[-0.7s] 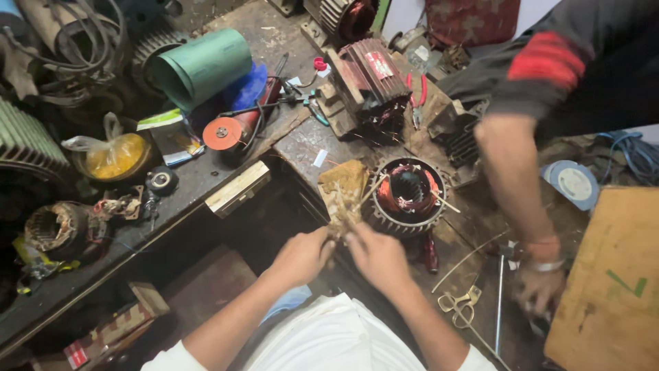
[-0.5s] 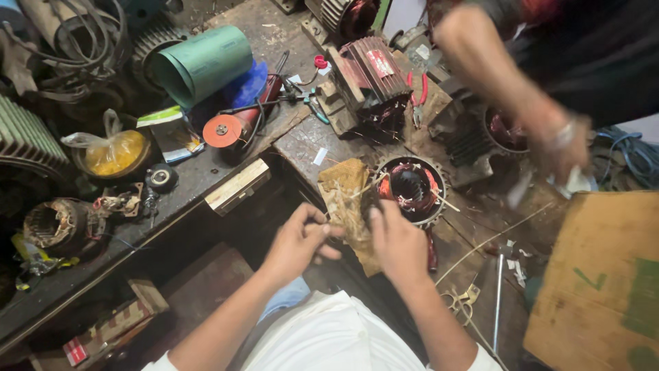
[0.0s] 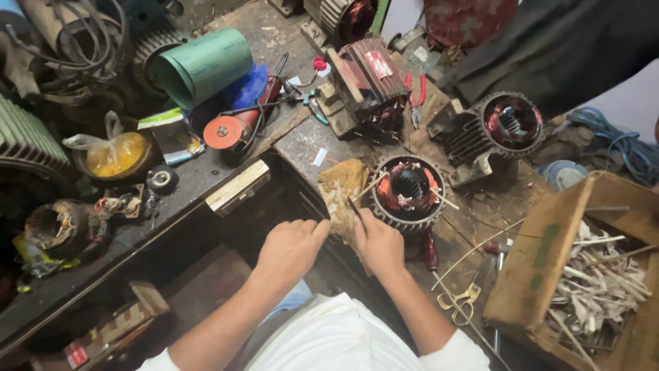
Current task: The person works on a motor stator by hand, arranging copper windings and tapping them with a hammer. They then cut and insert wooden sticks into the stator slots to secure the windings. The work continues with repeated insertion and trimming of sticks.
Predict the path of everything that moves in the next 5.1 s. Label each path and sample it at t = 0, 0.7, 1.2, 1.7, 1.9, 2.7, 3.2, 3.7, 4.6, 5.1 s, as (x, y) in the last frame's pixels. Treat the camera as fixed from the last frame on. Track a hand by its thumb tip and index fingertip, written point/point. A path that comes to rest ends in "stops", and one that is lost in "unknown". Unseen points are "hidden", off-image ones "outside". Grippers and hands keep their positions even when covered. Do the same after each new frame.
small dark scraping blade: (354, 208) (351, 208) (346, 222) (352, 210) (354, 205) (335, 235) (394, 208) (336, 225) (334, 231) (333, 234)
copper lead wire with cream sleeve: (356, 199) (357, 199) (360, 201) (353, 203) (361, 197) (351, 205) (364, 196) (350, 204) (344, 209) (350, 209)
left hand: (315, 243)/(320, 232) (310, 243)/(323, 228) (329, 245)/(332, 240) (316, 243)/(321, 235) (316, 245)/(322, 237) (313, 244)/(321, 232) (341, 219)/(341, 211) (321, 220)/(327, 232) (315, 241)/(310, 241) (315, 241)/(314, 239)
right hand: (345, 230)/(348, 228) (345, 230)/(347, 221) (348, 233)/(354, 231) (344, 230)/(350, 227) (344, 231)/(347, 226) (339, 231)/(344, 227) (384, 223)/(386, 219) (349, 231)/(352, 225) (342, 233)/(345, 226) (342, 241)/(346, 236)

